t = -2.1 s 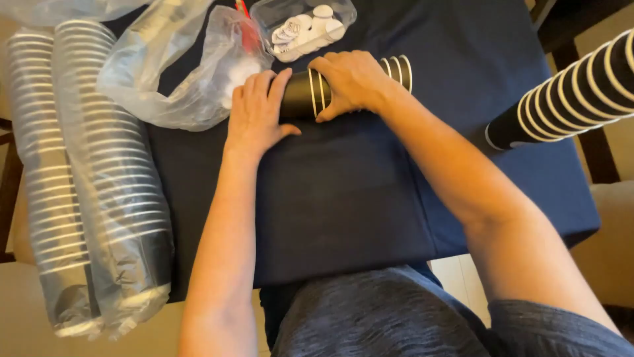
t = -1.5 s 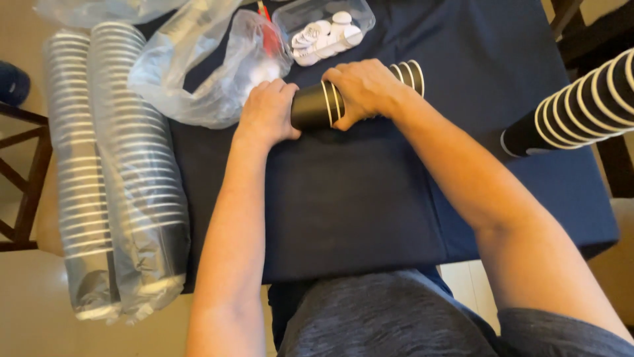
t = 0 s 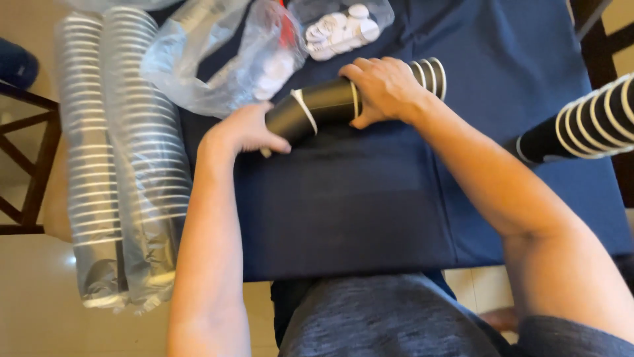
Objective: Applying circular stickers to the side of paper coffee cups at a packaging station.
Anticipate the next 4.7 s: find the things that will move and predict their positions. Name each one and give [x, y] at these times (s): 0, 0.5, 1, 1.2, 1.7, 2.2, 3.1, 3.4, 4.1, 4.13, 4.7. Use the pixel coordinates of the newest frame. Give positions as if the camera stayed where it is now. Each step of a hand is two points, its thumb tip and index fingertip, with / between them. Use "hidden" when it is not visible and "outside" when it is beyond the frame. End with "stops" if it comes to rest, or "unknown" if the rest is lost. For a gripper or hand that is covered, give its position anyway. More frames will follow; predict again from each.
black paper cup: [287, 121] [328, 154] [346, 161] [346, 159] [343, 160] [385, 188] [363, 159] stops
short stack of black paper cups: [394, 89] [386, 84] [381, 75] stops
round white logo sticker: hidden hidden hidden hidden [357, 48] [434, 152] [400, 198] [390, 218] [388, 232] [388, 233] [390, 237]
left hand: [285, 152]/[280, 124] [345, 183]/[315, 136] [353, 191]/[341, 143] [352, 188]/[340, 141] [351, 192]/[335, 146] [370, 182]/[386, 173] [362, 214]/[306, 128] [393, 237]/[376, 200] [397, 234]/[391, 216] [397, 234]/[392, 216] [400, 237]/[396, 222]
right hand: [354, 125]/[343, 74] [332, 97]/[330, 54] [327, 27]/[343, 19] [331, 36]/[339, 26] [358, 39]/[366, 41] [430, 158]/[439, 128] [405, 202]/[409, 185] [395, 222]/[397, 203] [405, 233]/[404, 210] [405, 234]/[402, 210] [405, 244]/[398, 216]

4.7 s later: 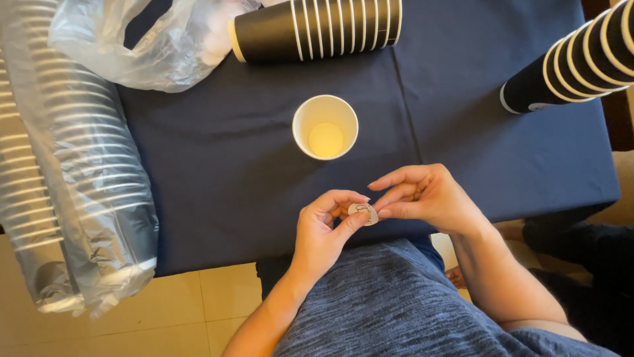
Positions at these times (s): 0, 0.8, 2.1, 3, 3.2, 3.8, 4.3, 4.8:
round white logo sticker: [363, 213] [360, 212] [364, 215] [365, 218] [365, 218] [356, 209] [348, 200] [324, 204]
round sticker backing paper: hidden hidden hidden hidden hidden hidden [366, 192] outside
left hand: [372, 213]/[368, 196] [371, 211]/[366, 196] [372, 214]/[376, 199] [374, 216]/[381, 213] [374, 217]/[381, 212] [373, 217]/[382, 215] [353, 207]/[349, 207] [320, 207]/[317, 211]
right hand: [380, 218]/[372, 188] [378, 215]/[369, 185] [383, 217]/[367, 173] [379, 215]/[364, 171] [380, 220]/[364, 167] [382, 217]/[366, 159] [377, 190]/[352, 136] outside

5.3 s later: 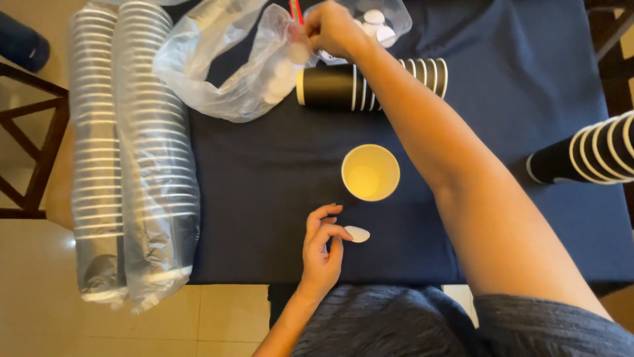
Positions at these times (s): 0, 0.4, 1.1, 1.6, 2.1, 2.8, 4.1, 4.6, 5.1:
black paper cup: [369, 174] [369, 174] [369, 174] [367, 174] [374, 190] [379, 199] stops
round white logo sticker: [357, 234] [353, 233] [393, 222] [422, 214] [424, 213] [391, 221] [392, 214] [389, 214] [387, 216]
left hand: [339, 232]/[350, 240] [330, 239]/[345, 238] [352, 246]/[378, 233] [375, 215]/[337, 131] [381, 208]/[372, 168] [382, 205]/[351, 165] [388, 214]/[352, 164] stops
right hand: [313, 50]/[307, 42] [325, 37]/[330, 37] [389, 233]/[398, 238] [430, 212]/[429, 214] [437, 215]/[431, 218] [397, 222]/[403, 223] [399, 213]/[403, 215] stops

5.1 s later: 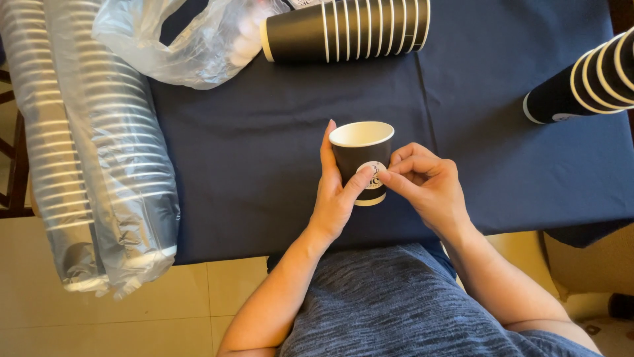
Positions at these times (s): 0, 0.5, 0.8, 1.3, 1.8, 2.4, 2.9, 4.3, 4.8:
black paper cup: [363, 162] [368, 164] [370, 169] [374, 177] [376, 180] [380, 179] [381, 182] [391, 157] [498, 36]
round white logo sticker: [371, 176] [377, 179] [375, 183] [376, 191] [376, 194] [385, 194] [386, 196] hidden hidden
left hand: [373, 170]/[331, 124] [377, 176]/[337, 126] [370, 174]/[342, 131] [363, 166]/[353, 133] [362, 169]/[354, 138] [370, 174]/[352, 138] [369, 172]/[359, 138] [364, 182]/[341, 129] [364, 173]/[361, 142]
right hand: [380, 174]/[385, 177] [379, 173]/[396, 184] [374, 179]/[404, 157] [371, 202]/[387, 149] [375, 203]/[381, 145] [370, 187]/[393, 158] [370, 210]/[383, 144] [378, 194]/[422, 95] [460, 54]/[569, 15]

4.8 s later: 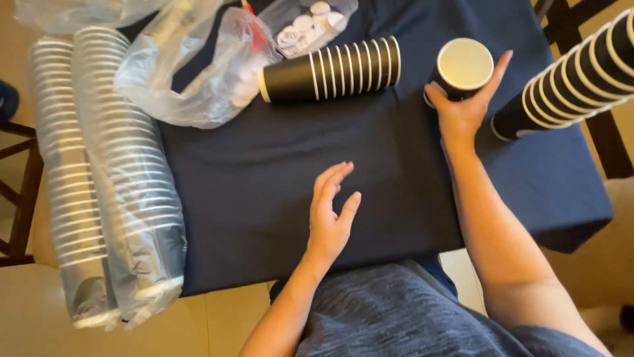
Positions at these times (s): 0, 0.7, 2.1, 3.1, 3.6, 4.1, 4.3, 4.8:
black paper cup: [288, 80] [288, 80] [287, 114] [278, 167] [345, 181] [369, 209] [360, 211] [347, 188]
short stack of black paper cups: [354, 68] [354, 68] [354, 98] [324, 97] [323, 94] [323, 98] [322, 90] [322, 90]
left hand: [356, 195]/[351, 168] [320, 181]/[316, 157] [283, 141]/[278, 96] [295, 194]/[280, 151] [359, 212]/[336, 156] [358, 207]/[370, 207] [338, 205]/[356, 199] [352, 213]/[339, 166]
right hand: [430, 89]/[513, 54] [344, 113]/[330, 56] [330, 135]/[313, 83] [310, 131]/[294, 70] [337, 122]/[312, 71] [340, 130]/[315, 77] [317, 118]/[309, 60] [293, 38]/[297, 27]

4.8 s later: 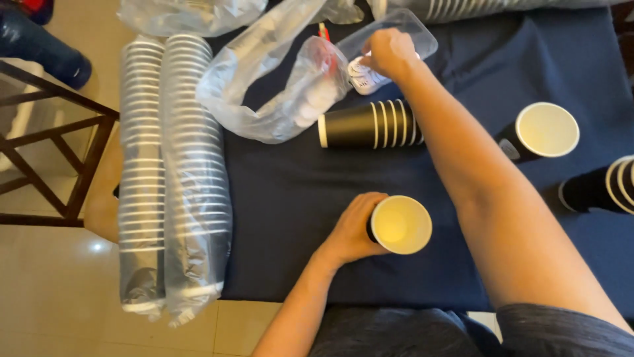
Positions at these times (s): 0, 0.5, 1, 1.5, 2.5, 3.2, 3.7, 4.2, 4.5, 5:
round white logo sticker: hidden hidden [413, 179] [424, 279] [424, 286] [425, 289] [427, 290] stops
left hand: [396, 250]/[390, 200] [396, 243]/[390, 184] [345, 230]/[337, 185] [443, 290]/[439, 266] [430, 289]/[429, 271] [432, 290]/[428, 271] [434, 291]/[429, 273] [435, 292]/[431, 273] stops
right hand: [360, 62]/[366, 51] [362, 74]/[367, 63] [423, 176]/[409, 150] [435, 284]/[436, 260] [442, 290]/[433, 290] [441, 293]/[434, 294] [442, 294]/[437, 296] [444, 294]/[436, 295] [443, 296]/[437, 297] [449, 298]/[440, 301]

